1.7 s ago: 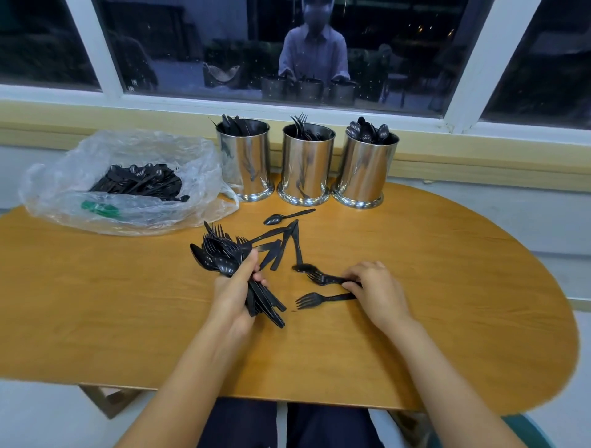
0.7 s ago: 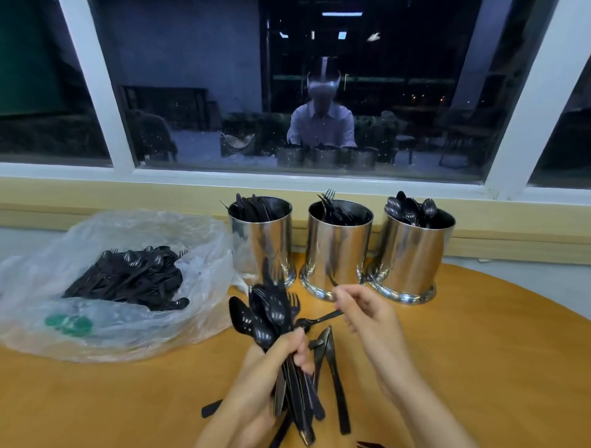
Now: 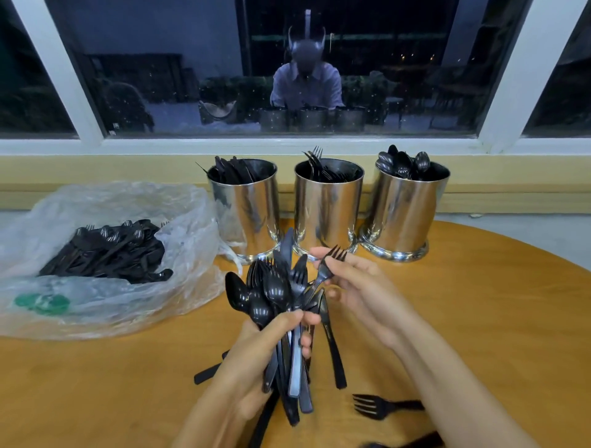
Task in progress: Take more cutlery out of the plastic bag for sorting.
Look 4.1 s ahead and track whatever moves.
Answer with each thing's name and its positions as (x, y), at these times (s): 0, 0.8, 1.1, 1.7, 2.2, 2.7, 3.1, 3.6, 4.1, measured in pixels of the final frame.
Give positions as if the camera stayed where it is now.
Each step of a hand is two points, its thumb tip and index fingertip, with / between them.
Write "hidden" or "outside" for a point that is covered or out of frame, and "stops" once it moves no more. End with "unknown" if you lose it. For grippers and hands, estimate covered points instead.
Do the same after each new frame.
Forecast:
bunch of black plastic cutlery: (277, 323) (291, 335) (289, 335) (290, 338) (281, 334) (284, 337) (261, 324) (208, 249) (188, 243)
bunch of black plastic knives: hidden hidden (420, 259) (422, 261) (400, 267) (374, 320) (384, 280) (335, 188) (268, 111)
left hand: (312, 315)/(318, 326) (320, 330)/(336, 328) (320, 332)/(336, 336) (319, 339)/(336, 345) (310, 337)/(324, 344) (313, 345)/(326, 355) (298, 329)/(305, 333) (237, 235)/(253, 238) (214, 226)/(229, 228)
right hand: (323, 259)/(308, 251) (325, 267)/(325, 278) (470, 228)/(460, 231) (433, 219)/(425, 223) (419, 232)/(406, 242) (314, 302)/(320, 304) (386, 232)/(381, 235) (343, 144)/(328, 165) (279, 57)/(266, 90)

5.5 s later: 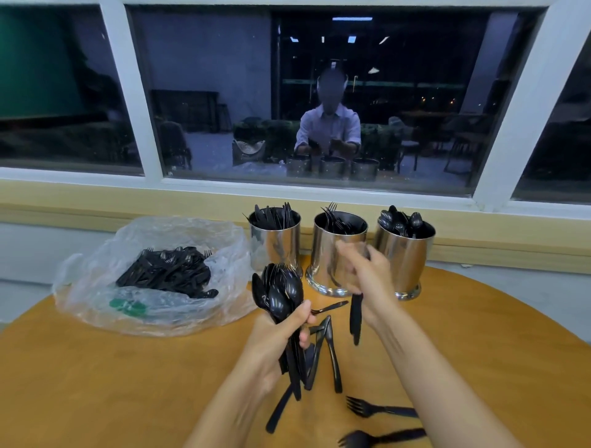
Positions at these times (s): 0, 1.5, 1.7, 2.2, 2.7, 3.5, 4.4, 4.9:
bunch of black plastic cutlery: (284, 316) (277, 316) (279, 321) (273, 323) (276, 324) (284, 324) (292, 330) (283, 327)
bunch of black plastic forks: (357, 296) (349, 281) (351, 300) (343, 310) (339, 314) (345, 321) (333, 325) (354, 299)
left hand: (313, 300)/(317, 318) (298, 301)/(305, 303) (301, 305)/(309, 316) (306, 312)/(306, 318) (293, 314)/(306, 315) (304, 312)/(304, 309) (316, 314)/(331, 320) (306, 313)/(316, 319)
right hand: (339, 243)/(340, 255) (360, 251)/(355, 249) (325, 246)/(328, 260) (307, 270)/(324, 286) (314, 277)/(319, 282) (318, 273)/(323, 286) (303, 287)/(317, 306) (326, 257)/(330, 263)

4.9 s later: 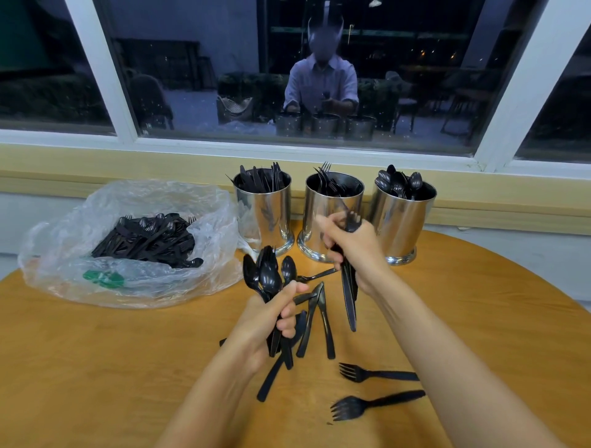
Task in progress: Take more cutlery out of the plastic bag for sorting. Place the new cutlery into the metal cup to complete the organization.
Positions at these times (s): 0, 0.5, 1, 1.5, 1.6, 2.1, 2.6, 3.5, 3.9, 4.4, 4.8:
bunch of black plastic cutlery: (272, 297) (281, 298) (283, 281) (294, 277) (295, 274) (283, 248) (278, 250) (275, 250) (277, 251) (303, 262) (322, 282)
bunch of black plastic forks: (349, 266) (351, 254) (351, 266) (334, 284) (336, 279) (375, 140) (331, 179) (338, 184) stops
left hand: (297, 282)/(308, 288) (307, 290)/(312, 303) (313, 271)/(313, 282) (324, 265)/(326, 274) (323, 263)/(324, 267) (309, 231)/(314, 243) (303, 235)/(307, 248) (302, 235)/(305, 247) (304, 236)/(307, 250) (333, 250)/(339, 260) (355, 276)/(350, 287)
right hand: (318, 222)/(323, 228) (327, 212)/(333, 220) (325, 230)/(331, 234) (308, 242)/(314, 254) (316, 236)/(316, 249) (382, 101)/(382, 114) (316, 169)/(325, 181) (331, 210)/(331, 194) (335, 210)/(330, 198) (313, 228)/(310, 228) (336, 237)/(328, 227)

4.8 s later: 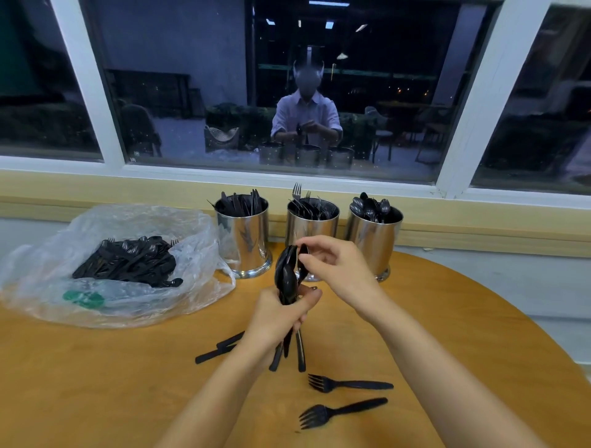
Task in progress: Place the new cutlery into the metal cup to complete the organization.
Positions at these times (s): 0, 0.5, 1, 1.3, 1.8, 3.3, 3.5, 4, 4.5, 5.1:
bunch of black plastic cutlery: (288, 296) (302, 307) (341, 291) (311, 293) (325, 291) hidden hidden hidden hidden hidden
black plastic fork: (297, 196) (297, 196) (297, 196) (297, 196) (297, 196) hidden (299, 189) (300, 194) (298, 198) (292, 176)
left hand: (318, 290)/(314, 300) (323, 284)/(342, 302) (290, 275)/(293, 291) (328, 308)/(317, 296) (332, 303)/(338, 303) (312, 178)/(312, 169) (304, 185)/(295, 176) (288, 187)/(296, 187) (300, 195)/(296, 191) (295, 158)/(294, 159)
right hand: (300, 255)/(294, 246) (311, 268)/(304, 270) (349, 258)/(344, 255) (317, 261)/(310, 264) (302, 288)/(309, 269) (345, 191)/(341, 192) (311, 210)/(323, 205) (320, 194)/(322, 200) (316, 204)/(315, 194) (325, 201)/(322, 197)

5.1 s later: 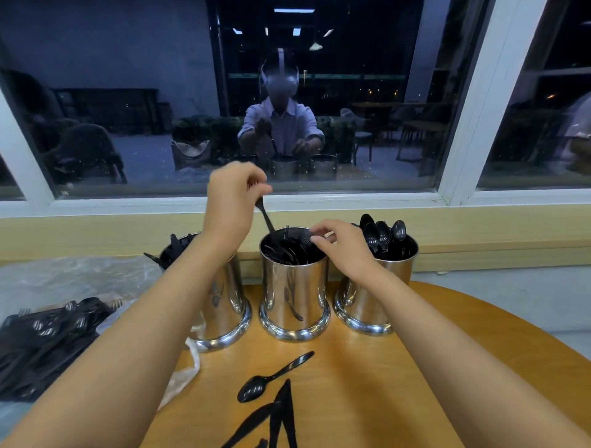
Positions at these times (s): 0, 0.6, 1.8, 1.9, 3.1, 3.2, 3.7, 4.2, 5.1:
black plastic knife: (248, 426) (248, 426) outside outside (260, 381) (240, 369) (294, 403) (247, 376) (248, 418)
black plastic knife: outside outside outside outside outside outside outside outside (252, 434)
black plastic knife: (276, 420) (276, 420) (276, 420) (276, 420) (308, 416) (305, 417) (307, 420) (251, 374) (251, 412)
black plastic knife: (288, 416) (288, 416) (288, 416) (288, 416) (288, 416) (288, 416) (288, 416) (325, 436) (312, 423)
black plastic fork: (264, 212) (295, 245) hidden hidden hidden hidden hidden hidden hidden
left hand: (266, 183)/(265, 184) (304, 243)/(298, 251) outside outside (237, 392)/(249, 377) (223, 385)/(237, 372) (278, 413)/(283, 401) (247, 399)/(249, 399) outside/(244, 446)
right hand: (314, 235)/(310, 229) (320, 246)/(313, 244) outside outside/(327, 436) (348, 409)/(338, 394) (348, 408)/(337, 395) (336, 404)/(327, 391) (341, 425)/(327, 392) (343, 424)/(327, 403)

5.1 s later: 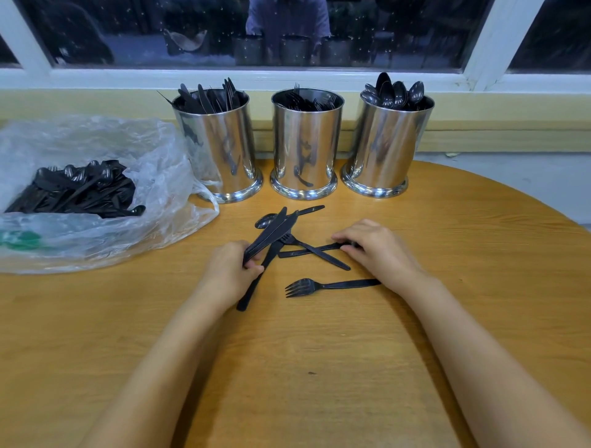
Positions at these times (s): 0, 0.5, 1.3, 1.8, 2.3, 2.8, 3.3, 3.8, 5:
black plastic fork: (314, 250) (321, 227) (306, 218) (315, 225) (311, 232) (309, 231) (315, 215) (239, 232) (207, 189)
black plastic fork: (332, 285) (332, 285) (332, 285) (332, 285) (332, 285) (332, 285) (332, 285) (332, 285) (207, 224)
black plastic spoon: (290, 215) (290, 215) (290, 215) (290, 215) (290, 215) (290, 215) (290, 215) (290, 215) (288, 175)
black plastic knife: (263, 238) (263, 240) (274, 225) (266, 234) (271, 243) (274, 244) (265, 236) (246, 226) (218, 223)
black plastic knife: (268, 240) (268, 242) (276, 227) (268, 236) (274, 245) (275, 247) (266, 238) (246, 228) (216, 220)
black plastic knife: (263, 265) (271, 250) (270, 248) (267, 239) (273, 248) (276, 251) (267, 240) (246, 232) (217, 225)
black plastic knife: (266, 236) (266, 239) (279, 224) (268, 233) (273, 241) (276, 242) (267, 234) (249, 224) (217, 220)
black plastic knife: (317, 249) (328, 235) (314, 237) (272, 266) (277, 258) (275, 257) (267, 241) (242, 228) (214, 220)
left hand: (261, 263)/(261, 258) (259, 265)/(257, 265) (278, 237)/(289, 245) (287, 255)/(261, 252) (267, 257)/(260, 258) (254, 259)/(253, 252) (260, 242)/(254, 251) (259, 205)/(271, 226) (226, 211)/(245, 218)
right hand: (343, 247)/(331, 233) (350, 239)/(340, 230) (332, 218)/(331, 211) (327, 244)/(328, 221) (337, 242)/(331, 224) (341, 243)/(332, 231) (342, 234)/(335, 222) (274, 263)/(276, 258) (286, 174)/(281, 167)

